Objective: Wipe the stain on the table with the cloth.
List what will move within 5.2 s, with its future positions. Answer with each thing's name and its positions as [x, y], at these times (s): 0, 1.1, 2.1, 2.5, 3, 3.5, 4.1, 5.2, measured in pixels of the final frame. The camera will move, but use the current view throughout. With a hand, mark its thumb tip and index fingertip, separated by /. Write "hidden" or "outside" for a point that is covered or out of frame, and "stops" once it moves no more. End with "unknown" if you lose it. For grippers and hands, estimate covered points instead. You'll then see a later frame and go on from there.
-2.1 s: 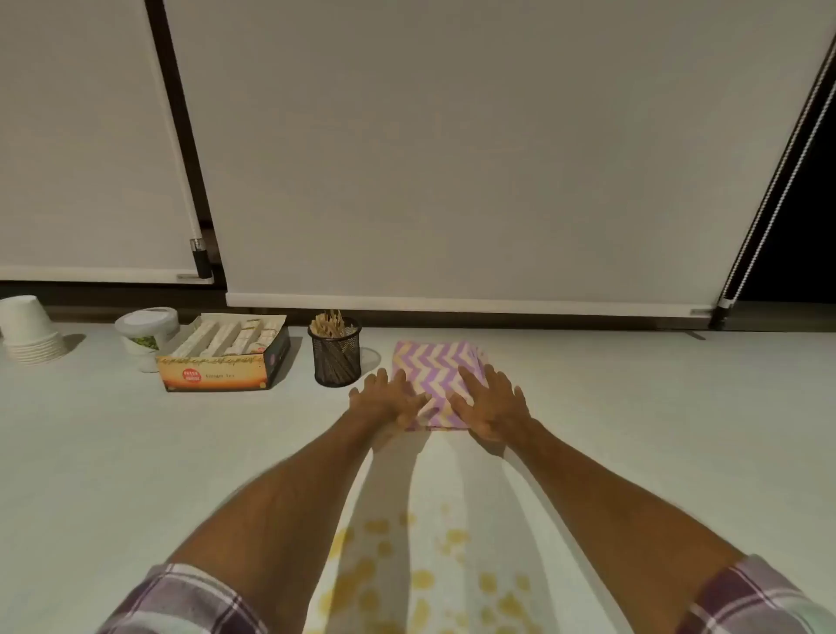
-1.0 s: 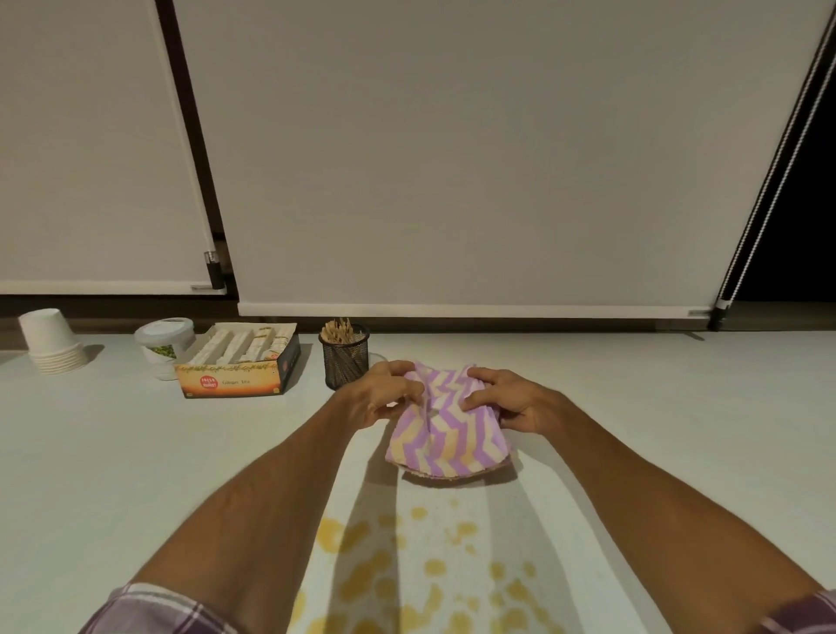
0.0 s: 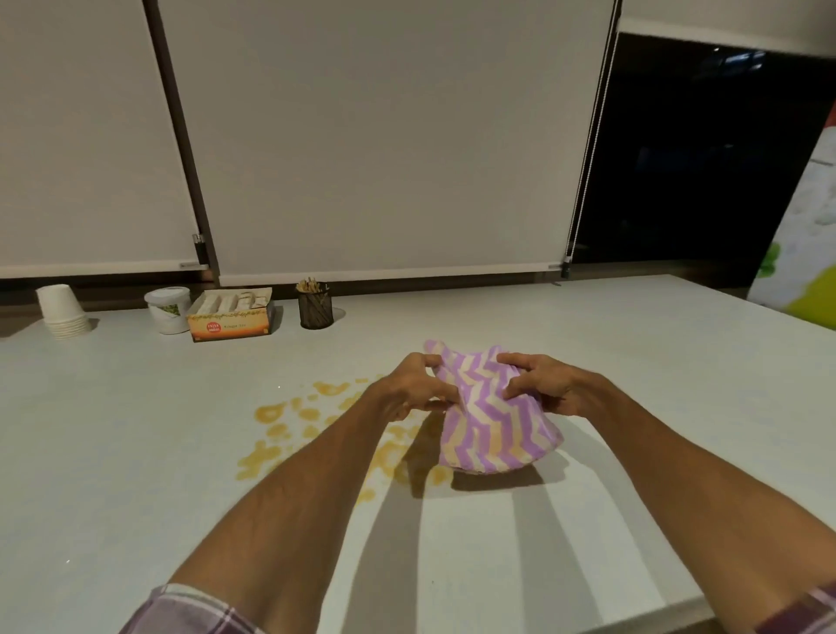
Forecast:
purple and cream zigzag cloth: [491, 412] [512, 429] [485, 391] [474, 375] [422, 363] [349, 370] [279, 398] [274, 546]
left hand: [463, 401]/[446, 367] [242, 458]/[221, 439] [204, 461]/[203, 434] [206, 459]/[191, 435] [204, 457]/[191, 430] [205, 457]/[191, 429] [198, 454]/[188, 430] [147, 517]/[139, 490]
right hand: [501, 395]/[497, 368] [467, 414]/[474, 403] [445, 391]/[451, 373] [437, 373]/[445, 360] [382, 363]/[392, 350] [313, 375]/[324, 354] [231, 403]/[245, 382] [196, 556]/[221, 492]

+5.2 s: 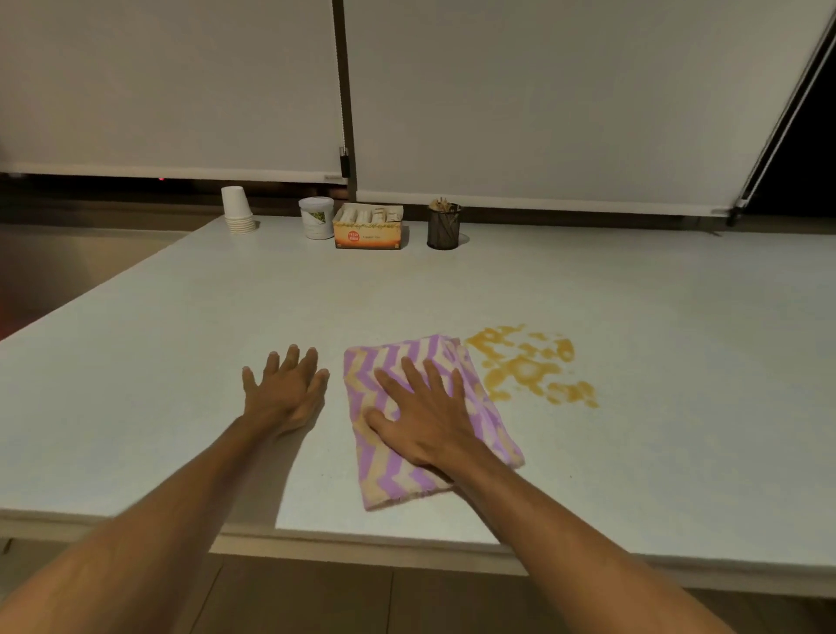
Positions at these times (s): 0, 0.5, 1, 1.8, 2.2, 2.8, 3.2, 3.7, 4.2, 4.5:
purple and cream zigzag cloth: [423, 416] [493, 442] [624, 431] [626, 376] [616, 349] [551, 329] [527, 329] [442, 361] [443, 374] [502, 434]
left hand: [322, 372]/[312, 352] [331, 382]/[315, 364] [346, 380]/[333, 368] [358, 361]/[347, 340] [360, 361]/[348, 333] [359, 360]/[347, 332] [359, 358]/[347, 332] [359, 360]/[346, 334] stops
right hand: [366, 405]/[379, 365] [436, 434]/[447, 386] [569, 418]/[573, 380] [578, 367]/[587, 343] [570, 336]/[578, 319] [505, 321]/[512, 306] [490, 319]/[493, 304] [397, 361]/[397, 332] [393, 373]/[400, 342] [455, 432]/[458, 385]

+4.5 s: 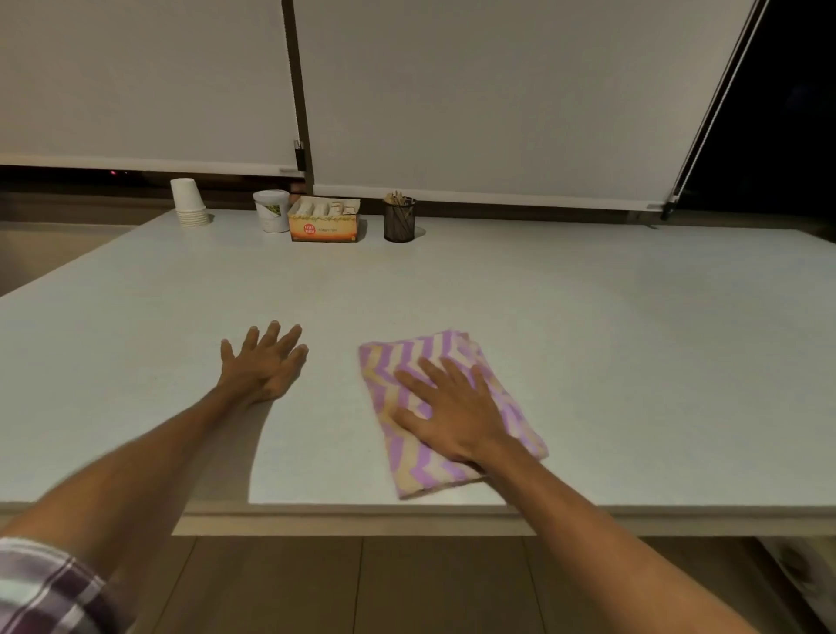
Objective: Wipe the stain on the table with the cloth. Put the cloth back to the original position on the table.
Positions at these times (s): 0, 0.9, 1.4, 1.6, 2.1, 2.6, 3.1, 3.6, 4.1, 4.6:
purple and cream zigzag cloth: [441, 409] [638, 409] [593, 362] [554, 333] [493, 292] [407, 343] [477, 349] stops
left hand: [303, 348]/[296, 327] [304, 349]/[296, 328] [305, 348]/[298, 326] [305, 346]/[297, 324] [304, 343]/[298, 321] [303, 346]/[296, 324] [305, 348]/[298, 325] [324, 335]/[310, 330] [441, 343]/[422, 310] [446, 339]/[440, 312]
right hand: [396, 408]/[402, 366] [577, 391]/[592, 364] [547, 352]/[561, 331] [509, 323]/[526, 309] [451, 285]/[465, 274] [360, 343]/[368, 317] [430, 343]/[444, 315] [444, 324]/[460, 303] [501, 341]/[507, 315] [496, 342]/[492, 313]

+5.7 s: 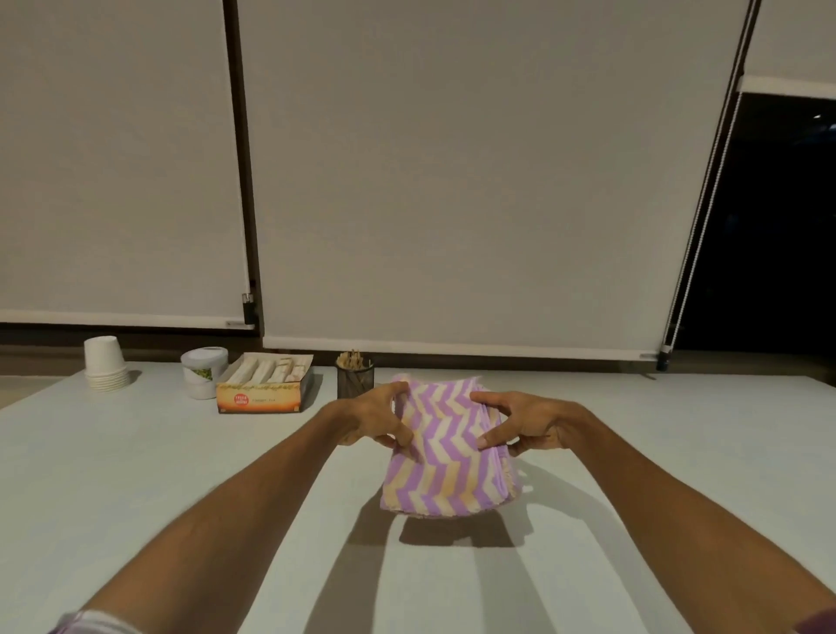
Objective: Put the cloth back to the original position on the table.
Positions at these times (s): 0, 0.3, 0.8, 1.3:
purple and cream zigzag cloth: [448, 447] [451, 416] [444, 410] [438, 410]
left hand: [414, 446]/[417, 394] [429, 415]/[424, 375] [422, 410]/[413, 388] [429, 408]/[416, 397]
right hand: [478, 444]/[469, 403] [471, 416]/[466, 389] [462, 413]/[459, 387] [444, 394]/[451, 387]

